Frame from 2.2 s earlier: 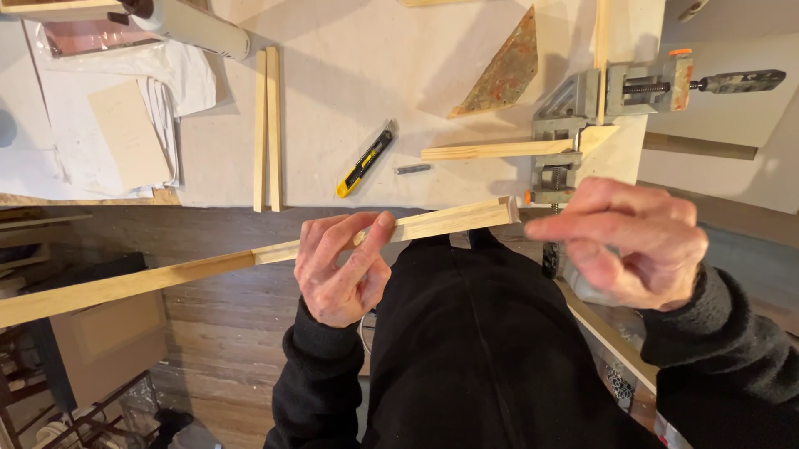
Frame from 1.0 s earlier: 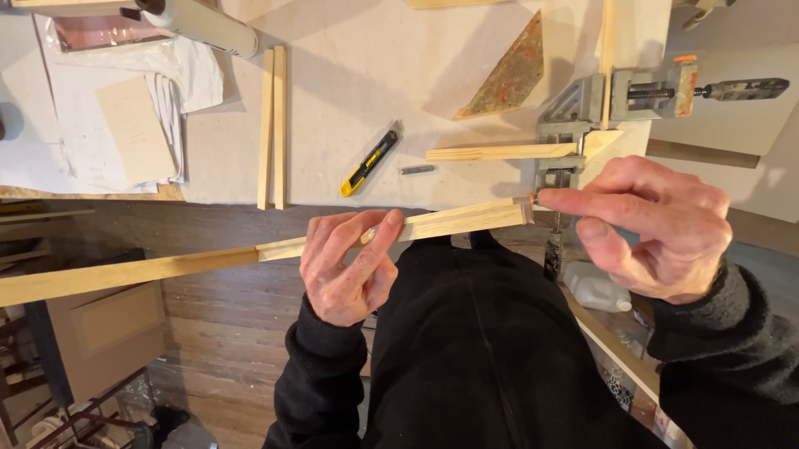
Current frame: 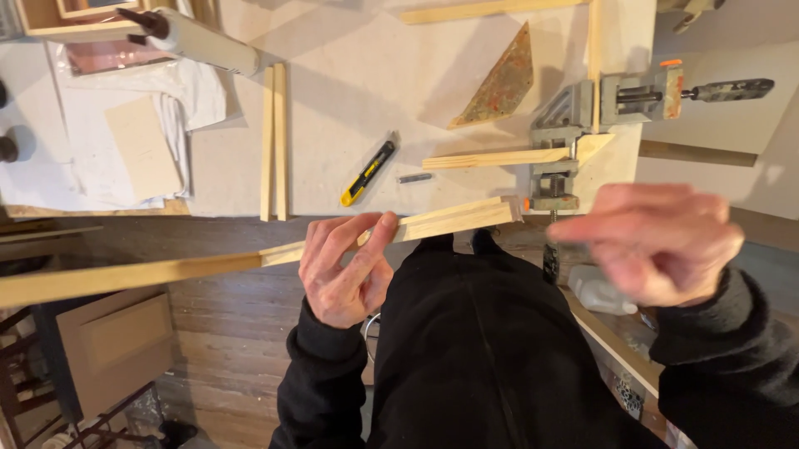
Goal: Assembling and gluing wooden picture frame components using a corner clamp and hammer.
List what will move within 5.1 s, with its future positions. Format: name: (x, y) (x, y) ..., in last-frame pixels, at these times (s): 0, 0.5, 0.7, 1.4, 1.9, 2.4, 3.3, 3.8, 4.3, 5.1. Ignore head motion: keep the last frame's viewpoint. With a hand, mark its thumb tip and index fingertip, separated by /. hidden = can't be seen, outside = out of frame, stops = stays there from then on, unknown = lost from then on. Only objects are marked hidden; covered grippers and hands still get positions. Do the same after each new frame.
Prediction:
L-shaped wooden frame half: (265, 258) (360, 216) (374, 239) (372, 236) (364, 224) (314, 267) (293, 284) (291, 283) (290, 280) (295, 278)
left hand: (371, 251)/(390, 217) (154, 257)/(121, 211) (141, 231)/(114, 191) (155, 193)/(113, 121) (475, 187)/(486, 135) (411, 242)/(446, 194) (407, 268)/(444, 225) stops
right hand: (603, 238)/(584, 237) (532, 164)/(544, 76) (525, 166)/(545, 54) (516, 136)/(526, 51) (491, 164)/(513, 92) (539, 208)/(522, 190) (518, 225)/(503, 205) (521, 228)/(505, 210) (527, 244)/(514, 231) (519, 257)/(499, 235)

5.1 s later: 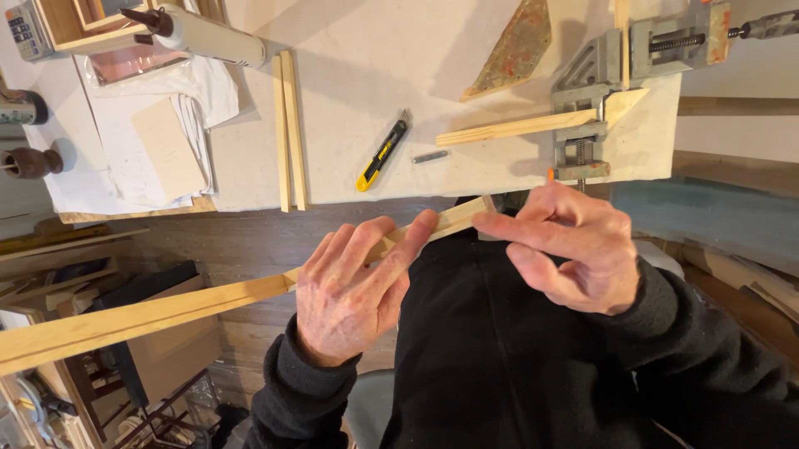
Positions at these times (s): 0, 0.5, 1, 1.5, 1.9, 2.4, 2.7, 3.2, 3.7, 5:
L-shaped wooden frame half: (285, 283) (285, 282) (286, 280) (298, 267) (439, 204) (416, 183) (423, 157) (394, 152) (413, 144) (413, 144)
left hand: (396, 265)/(427, 216) (395, 266)/(429, 218) (395, 263)/(428, 215) (407, 258)/(444, 230) (510, 291)/(538, 291) (352, 67)/(368, 19) (408, 88)/(395, 65) (394, 81)/(383, 58) (387, 78)/(350, 33) (507, 202)/(539, 157)
right hand: (515, 244)/(489, 223) (530, 224)/(514, 197) (557, 227)/(539, 208) (583, 185)/(573, 129) (535, 157)/(523, 99) (569, 124)/(548, 71) (545, 146)/(517, 91) (720, 204)/(715, 194) (644, 218)/(600, 208) (518, 301)/(535, 212)

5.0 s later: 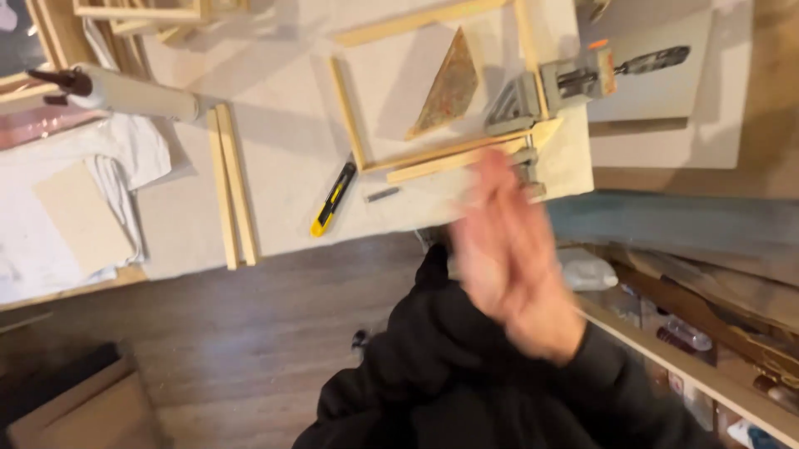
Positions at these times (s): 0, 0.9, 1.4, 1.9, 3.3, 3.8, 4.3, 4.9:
L-shaped wooden frame half: (365, 168) (365, 168) (365, 168) (382, 163) (366, 173) (366, 166) (343, 185) (343, 185)
L-shaped wooden frame half: (517, 5) (535, 19) (541, 10) outside stops
mottled triangular plate: (448, 90) (490, 115) (513, 113) (509, 120) (501, 125) (520, 100) (522, 95) (529, 93)
mitred wooden spacer strip: (464, 158) (464, 158) (464, 158) (490, 157) (496, 158) (515, 148) (446, 184) (446, 184)
grey corner clamp with black screw handles: (524, 106) (524, 106) (524, 106) (524, 106) (524, 106) (524, 106) (543, 112) (544, 117)
left hand: (473, 189)/(490, 153) (470, 125)/(469, 95) (499, 114)/(504, 84) (460, 191)/(457, 143) (462, 177)/(479, 156) (498, 166)/(513, 143) (501, 160)/(512, 143) (511, 157)/(516, 141)
right hand: (497, 271)/(496, 196) (534, 77)/(541, 25) (530, 72)/(534, 19) (528, 124)/(505, 83) (517, 130)/(494, 90) (584, 124)/(595, 109) (522, 253)/(514, 244) (526, 252)/(500, 251)

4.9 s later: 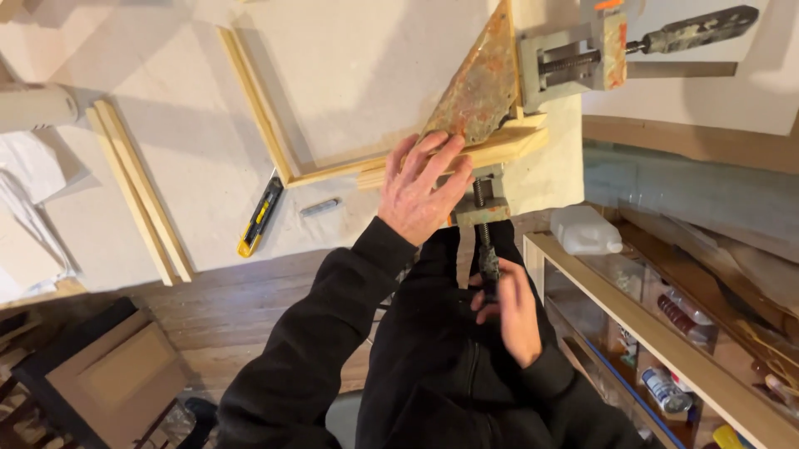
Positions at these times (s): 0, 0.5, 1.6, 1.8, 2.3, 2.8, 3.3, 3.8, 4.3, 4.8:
L-shaped wooden frame half: (509, 6) (509, 6) outside outside outside outside outside stops
mottled triangular plate: (482, 85) (478, 81) (460, 114) (453, 112) (445, 117) (444, 113) (445, 113) (439, 109) (443, 108) (442, 103)
grey corner clamp with black screw handles: (526, 94) (524, 88) (496, 115) (496, 115) (496, 115) (496, 115) (487, 114) (485, 115) (488, 112) (487, 108)
left hand: (465, 173)/(466, 157) (466, 171)/(463, 155) (482, 200)/(485, 144) (482, 198)/(484, 142) (480, 192)/(483, 142) (484, 188)/(484, 141) (478, 184)/(478, 143) stops
right hand: (505, 267)/(476, 263) (501, 273)/(492, 261) outside outside outside outside (638, 82)/(644, 38) (636, 66)/(629, 52) (640, 56)/(633, 44) (649, 47)/(642, 55)

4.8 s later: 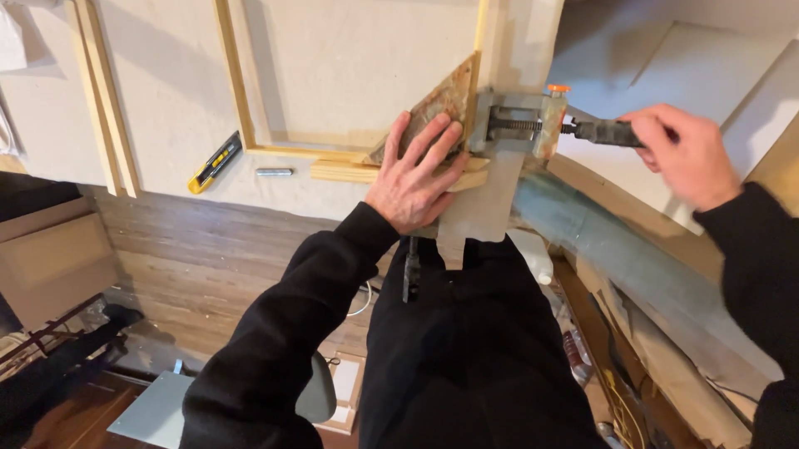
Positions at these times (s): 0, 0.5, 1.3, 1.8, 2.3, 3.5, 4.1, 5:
L-shaped wooden frame half: (252, 148) (252, 148) (252, 148) (252, 148) (252, 148) (230, 84) (228, 90) (238, 83)
mottled triangular plate: (446, 106) (440, 101) (441, 99) (463, 95) (473, 69) (431, 96) stops
mitred wooden spacer strip: (372, 173) (372, 173) (372, 173) (372, 173) (372, 173) (372, 173) (372, 173) (400, 158)
grey corner clamp with black screw handles: (484, 127) (479, 121) (479, 122) (490, 128) (498, 103) (480, 109) stops
left hand: (451, 194)/(465, 159) (449, 188)/(461, 155) (449, 193)/(462, 154) (450, 177)/(470, 146) (457, 165)/(479, 130) (329, 130)/(349, 120) (327, 133)/(346, 123) (333, 134)/(350, 123)
right hand: (637, 132)/(629, 136) (628, 127)/(621, 117) (588, 133)/(617, 144) (508, 261)/(492, 257) (411, 251)/(429, 257) (418, 225)/(494, 216) (402, 264)/(441, 251) (392, 183)/(452, 163)

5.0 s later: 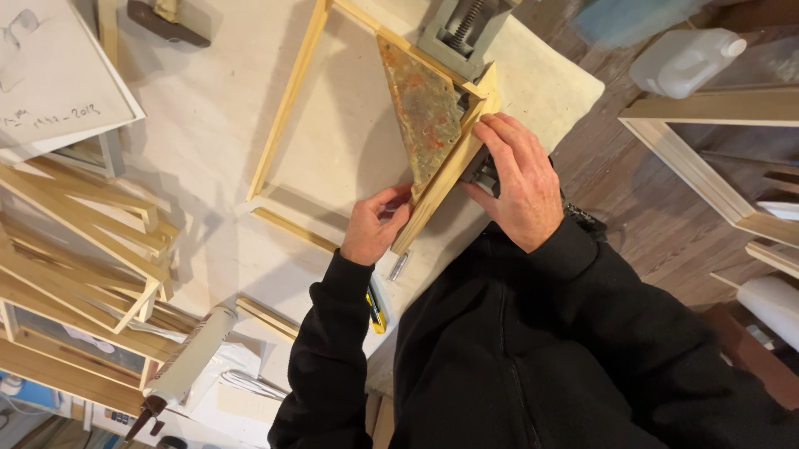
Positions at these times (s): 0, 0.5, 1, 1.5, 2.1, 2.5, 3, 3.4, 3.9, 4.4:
L-shaped wooden frame half: (331, 247) (336, 243) (341, 241) (342, 239) (391, 256) stops
mottled triangular plate: (421, 107) (421, 107) (421, 107) (421, 107) (414, 87) (412, 89) (414, 89) (413, 90) stops
mitred wooden spacer strip: (449, 168) (465, 161) stops
left hand: (409, 205)/(412, 186) (411, 203)/(413, 184) (410, 203)/(412, 183) (413, 205)/(414, 184) (464, 166)/(484, 99) (464, 172)/(484, 105) (462, 171)/(492, 104) (461, 173)/(489, 109) stops
right hand: (470, 188)/(480, 124) (471, 189)/(479, 128) (489, 105)/(508, 85) (490, 103)/(503, 89) (494, 106)/(510, 87) (538, 78)/(542, 71) (513, 120)/(524, 86) (536, 130)/(550, 82) (580, 230)/(596, 195) (573, 225)/(569, 210)

